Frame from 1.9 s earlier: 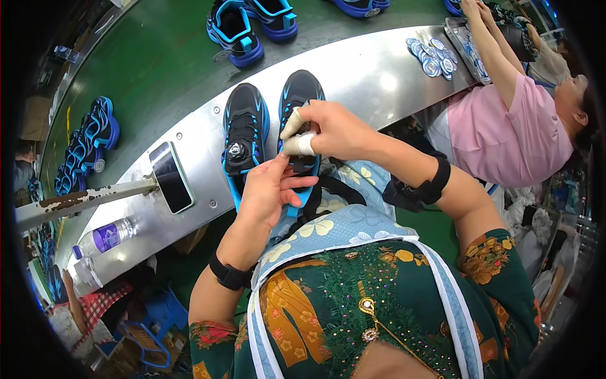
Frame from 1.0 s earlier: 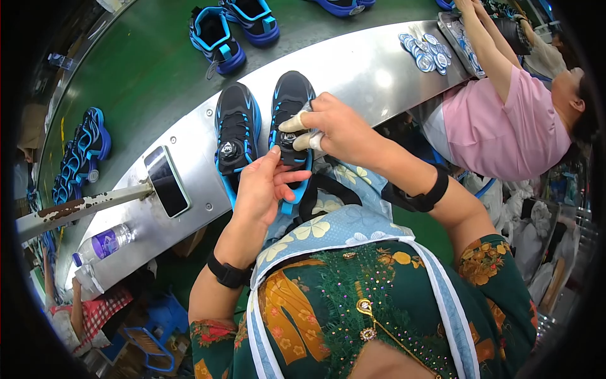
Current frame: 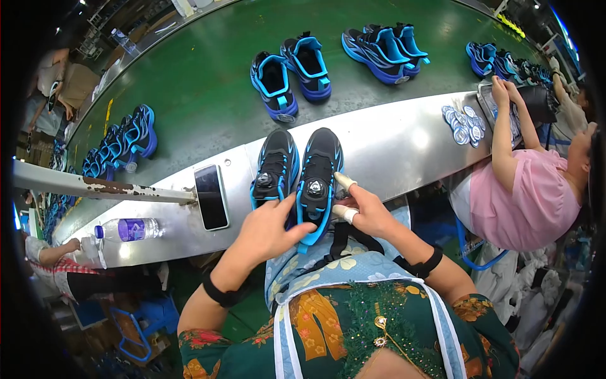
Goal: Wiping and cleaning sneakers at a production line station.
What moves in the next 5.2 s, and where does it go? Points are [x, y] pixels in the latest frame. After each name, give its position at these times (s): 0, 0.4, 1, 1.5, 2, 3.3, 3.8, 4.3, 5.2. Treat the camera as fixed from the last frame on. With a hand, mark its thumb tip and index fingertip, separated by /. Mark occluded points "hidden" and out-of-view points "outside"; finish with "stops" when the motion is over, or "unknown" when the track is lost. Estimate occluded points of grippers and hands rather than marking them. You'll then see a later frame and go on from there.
black and blue sneaker: [275, 175] [201, 130] [157, 110] stops
black and blue sneaker: [318, 182] [247, 130] [190, 86] stops
black and blue sneaker: [274, 85] [274, 85] [263, 78] [286, 167] [279, 183] [279, 182] [278, 185] [279, 181] [292, 202]
black and blue sneaker: [308, 67] [308, 67] [301, 65] [335, 175] [321, 182] [326, 200] [326, 200] [326, 200] [334, 193]
left hand: [299, 221]/[295, 196] [221, 157]/[214, 138] [316, 101]/[311, 71] [311, 231]/[312, 217] [318, 224]/[318, 221] [257, 192]/[258, 192] [273, 193]/[277, 205] [299, 215]/[294, 206] [304, 216]/[307, 201]
right hand: [335, 209]/[338, 176] [370, 182]/[363, 169] [370, 186]/[362, 170] [372, 178]/[366, 165] [336, 193]/[301, 175] [294, 185]/[265, 181] [300, 187]/[271, 175] [298, 185]/[291, 169] [339, 203]/[341, 187]

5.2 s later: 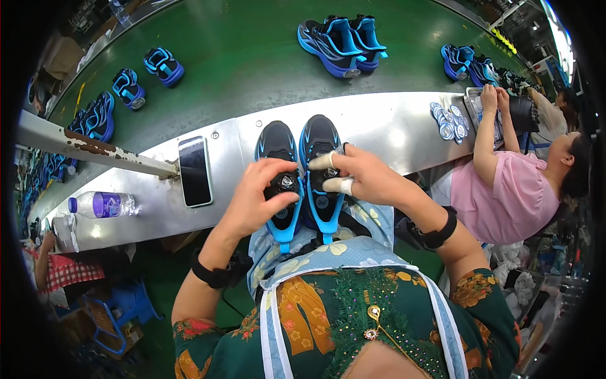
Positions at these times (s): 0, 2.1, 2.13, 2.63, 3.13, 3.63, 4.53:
left hand: [292, 194]/[295, 178] [316, 203]/[328, 211] [318, 199]/[330, 206] [323, 179]/[335, 189] [321, 182]/[332, 185] [337, 196]/[348, 197] [277, 188]/[286, 163]
right hand: [328, 183]/[331, 167] [349, 166]/[340, 152] [345, 173]/[334, 156] [336, 199]/[340, 151] [345, 188]/[340, 155] [335, 172]/[339, 160] [314, 156]/[304, 140]

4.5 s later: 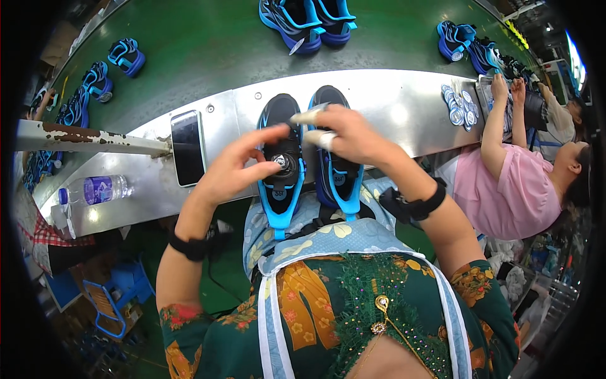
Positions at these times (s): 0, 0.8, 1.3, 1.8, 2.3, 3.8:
black and blue sneaker: [280, 159] [224, 89] [152, 49] stops
black and blue sneaker: [335, 152] [262, 96] [199, 29] stops
black and blue sneaker: [290, 24] [290, 24] [271, 15] [286, 108] [279, 133] [283, 135]
black and blue sneaker: [334, 21] [334, 21] [317, 7] [342, 138] [336, 149] [328, 162]
left hand: [273, 170]/[283, 142] [227, 114]/[232, 75] [308, 31]/[304, 11] [282, 167]/[293, 161] [313, 191]/[314, 195] [256, 139]/[258, 143]
right hand: [314, 136]/[303, 118] [358, 147]/[355, 130] [370, 144]/[363, 128] [370, 144]/[365, 126] [345, 164]/[314, 135] [309, 141]/[278, 129]

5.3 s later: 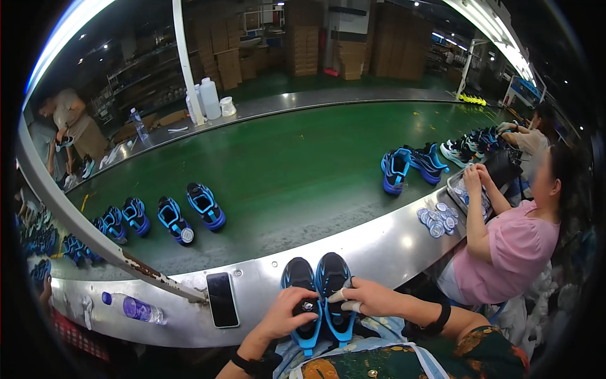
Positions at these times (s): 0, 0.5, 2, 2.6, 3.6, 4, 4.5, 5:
black and blue sneaker: [301, 301] [301, 299] [316, 297] [328, 291] stops
black and blue sneaker: [336, 294] [337, 293] [343, 291] [352, 288] [354, 288] stops
left hand: [312, 312]/[314, 296] [312, 309]/[312, 297] [312, 305]/[315, 288] [344, 305]/[355, 307] [336, 304]/[346, 307] [329, 300]/[324, 281] [335, 301]/[334, 280] [336, 300]/[331, 282]
right hand: [338, 309]/[342, 297] [337, 302]/[348, 290] [346, 299]/[346, 284] [351, 303]/[347, 295] [364, 299]/[359, 287] [360, 298]/[361, 284] [363, 294]/[360, 280] [365, 292]/[361, 279]

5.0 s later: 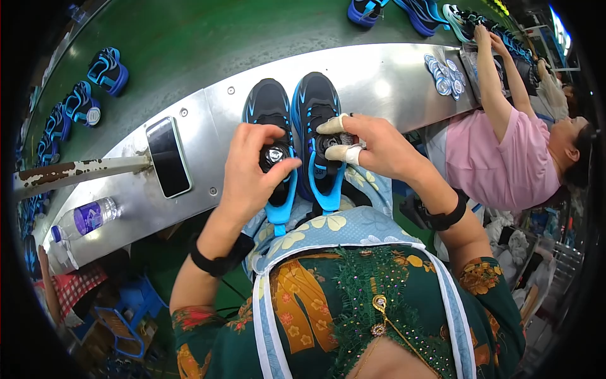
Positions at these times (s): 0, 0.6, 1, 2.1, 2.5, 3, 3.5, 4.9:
black and blue sneaker: [271, 150] [271, 147] [274, 150] [177, 37] [122, 51] stops
black and blue sneaker: [320, 138] [321, 138] [323, 138] [210, 35] [178, 8] stops
black and blue sneaker: [365, 11] [365, 11] [365, 11] [365, 11] [365, 11] outside [279, 115] [269, 137]
black and blue sneaker: [422, 15] [422, 15] [422, 15] [422, 15] [422, 15] outside [332, 83] [341, 123]
left hand: [287, 162]/[281, 132] [285, 165]/[271, 146] [276, 172]/[289, 156] [174, 36]/[176, 13] [289, 130]/[275, 92] [298, 131]/[283, 90] [251, 93]/[249, 78] [343, 142]/[349, 155]
right hand: [331, 155]/[327, 132] [333, 154]/[327, 129] [334, 155]/[328, 130] [378, 108]/[370, 98] [422, 37]/[426, 15] [352, 14]/outside [326, 170]/[311, 143] [370, 124]/[345, 112]

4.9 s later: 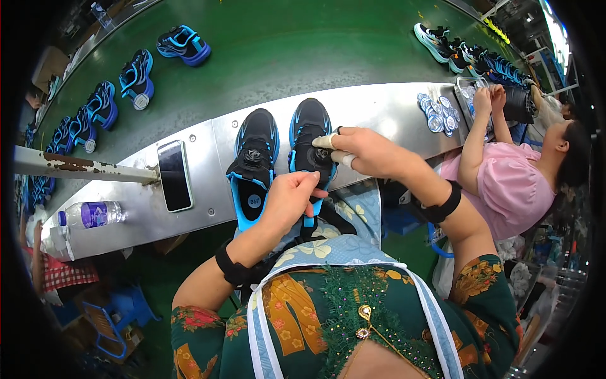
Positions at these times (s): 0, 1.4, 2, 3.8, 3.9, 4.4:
black and blue sneaker: [253, 166] [252, 167] [256, 180] [267, 180] [269, 180] [271, 179]
left hand: [317, 174]/[324, 185] [255, 197]/[262, 205] [272, 184]/[267, 167] [279, 193]/[279, 174] [279, 193]/[283, 176] [280, 194]/[284, 170]
right hand: [343, 157]/[319, 146] [258, 178]/[260, 165] [320, 174]/[313, 149] [317, 178]/[321, 152] [314, 173]/[315, 152] [315, 178]/[316, 157]

